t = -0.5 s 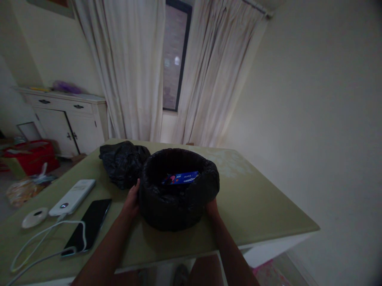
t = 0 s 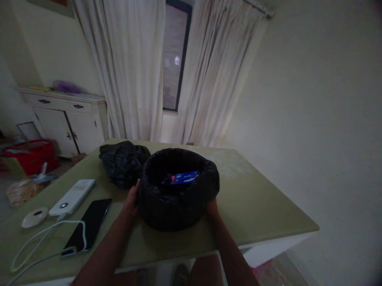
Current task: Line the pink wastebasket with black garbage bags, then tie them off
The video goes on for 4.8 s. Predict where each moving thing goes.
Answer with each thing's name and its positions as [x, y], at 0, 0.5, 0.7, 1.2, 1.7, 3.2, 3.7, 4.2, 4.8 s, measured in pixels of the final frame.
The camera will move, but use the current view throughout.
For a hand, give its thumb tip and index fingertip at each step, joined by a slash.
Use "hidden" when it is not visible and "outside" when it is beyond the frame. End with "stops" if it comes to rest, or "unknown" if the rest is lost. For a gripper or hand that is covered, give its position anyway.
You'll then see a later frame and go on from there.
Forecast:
black garbage bag with trash inside: [178, 191] [176, 191] [174, 193] [177, 194] [178, 190] [189, 171] [193, 183] [188, 184] [189, 179]
left hand: [143, 179]/[149, 178] [140, 182]/[149, 177] [134, 198]/[140, 190] [148, 200]/[138, 186] [149, 189]/[141, 177] [154, 166]/[138, 146] [166, 158]/[141, 145] [177, 165]/[173, 154] [179, 144]/[172, 153]

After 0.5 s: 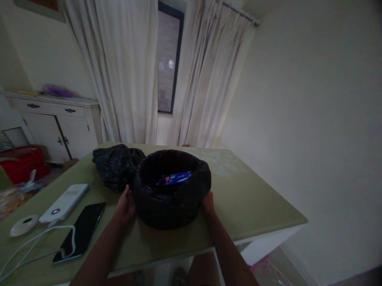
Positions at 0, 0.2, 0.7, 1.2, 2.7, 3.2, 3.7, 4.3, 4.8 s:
black garbage bag with trash inside: [171, 191] [169, 193] [172, 194] [173, 190] [181, 169] [184, 180] [182, 183] [182, 178] [179, 181]
left hand: [135, 184]/[144, 179] [129, 200]/[136, 192] [142, 200]/[132, 188] [143, 189]/[136, 179] [147, 166]/[131, 147] [157, 157]/[133, 146] [169, 164]/[165, 154] [171, 144]/[165, 154] [182, 151]/[179, 144]
right hand: [198, 188]/[197, 189] [205, 189]/[198, 191] [208, 193]/[207, 185] [209, 194]/[203, 184] [236, 135]/[241, 125] [203, 172]/[218, 139] [161, 170]/[159, 168] [221, 164]/[213, 144] [169, 154]/[171, 154]

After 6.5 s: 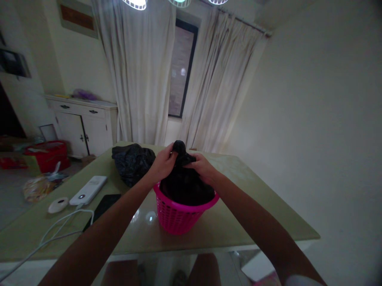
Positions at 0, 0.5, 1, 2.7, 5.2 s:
black garbage bag with trash inside: [186, 181] [185, 181] [185, 184] [228, 200] [231, 203]
empty black garbage bag: [132, 163] [132, 163] [132, 163] [143, 130] [183, 164]
right hand: [180, 166]/[180, 162] [188, 163]/[186, 163] [189, 169]/[186, 164] [222, 181]/[225, 172] [225, 168]/[224, 166]

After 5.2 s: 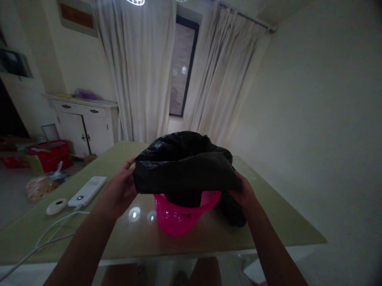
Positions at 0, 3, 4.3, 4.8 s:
empty black garbage bag: [183, 165] [181, 191] stops
right hand: [227, 169]/[226, 167] [203, 189]/[201, 189] stops

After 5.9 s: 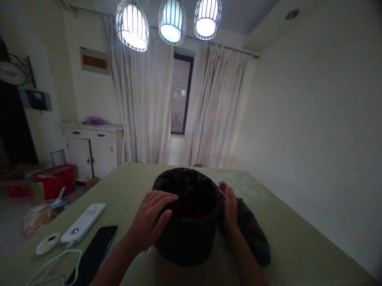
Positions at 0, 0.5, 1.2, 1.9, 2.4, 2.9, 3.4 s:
black garbage bag with trash inside: [249, 231] [249, 231] [249, 231] [249, 231] [241, 227] [260, 201] [202, 178]
empty black garbage bag: [187, 215] [190, 214] [179, 198] [153, 146] [140, 183] [130, 194] [130, 194]
left hand: [169, 211]/[175, 201] [200, 228]/[189, 230] [200, 216]/[196, 218] [128, 148]/[131, 148] [129, 181]/[129, 182] [156, 194]/[162, 197] [176, 177]/[177, 180]
right hand: [225, 188]/[219, 183] [210, 177]/[208, 179] [192, 144]/[189, 143] [207, 110]/[206, 108] [224, 229]/[219, 212] [263, 175]/[262, 170] [205, 142]/[208, 143]

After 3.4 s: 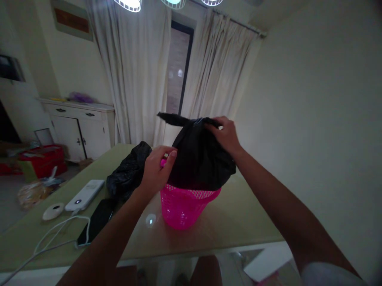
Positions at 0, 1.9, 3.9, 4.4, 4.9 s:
black garbage bag with trash inside: [200, 156] [176, 194] [183, 181] [182, 190] [182, 190]
left hand: [176, 153]/[177, 157] [128, 196]/[124, 185] [165, 169]/[162, 173] [158, 183]/[161, 185] [157, 190]/[160, 185]
right hand: [204, 123]/[207, 124] [235, 186]/[227, 185] unknown

